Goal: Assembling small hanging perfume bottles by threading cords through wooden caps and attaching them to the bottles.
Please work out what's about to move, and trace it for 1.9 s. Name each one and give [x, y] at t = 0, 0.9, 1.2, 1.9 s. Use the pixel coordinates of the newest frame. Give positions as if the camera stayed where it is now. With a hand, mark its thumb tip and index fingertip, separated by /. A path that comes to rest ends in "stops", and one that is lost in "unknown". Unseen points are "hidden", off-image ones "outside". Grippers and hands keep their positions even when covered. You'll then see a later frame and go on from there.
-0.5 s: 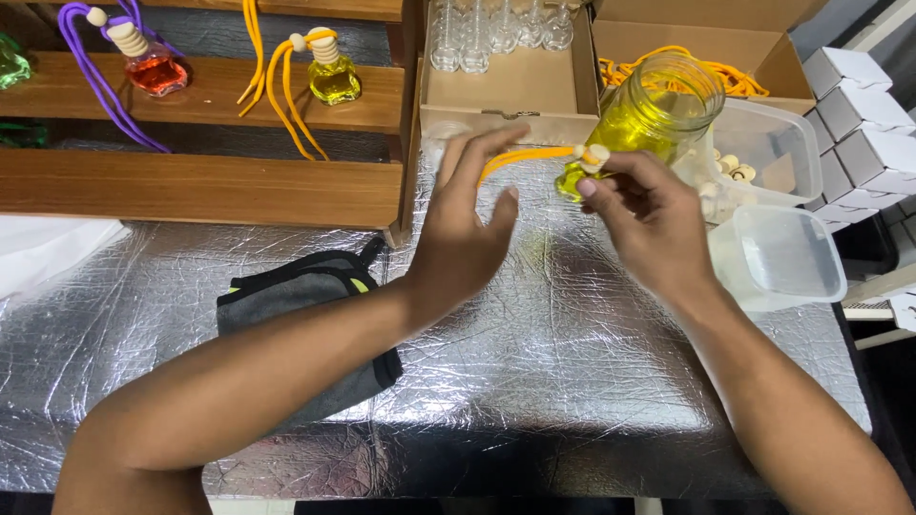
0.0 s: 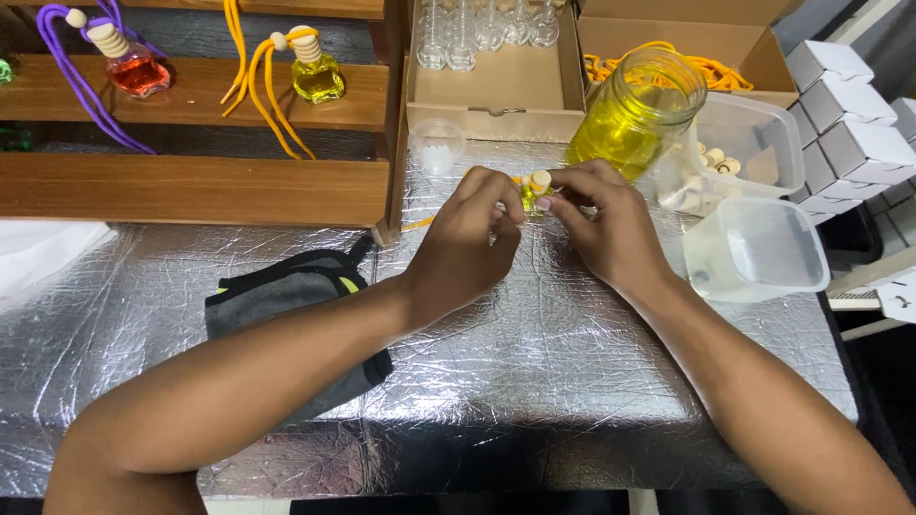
small yellow perfume bottle with wooden cap and orange cord: [532, 195] [528, 175] stops
left hand: [506, 223]/[515, 225] [530, 259]/[523, 239] stops

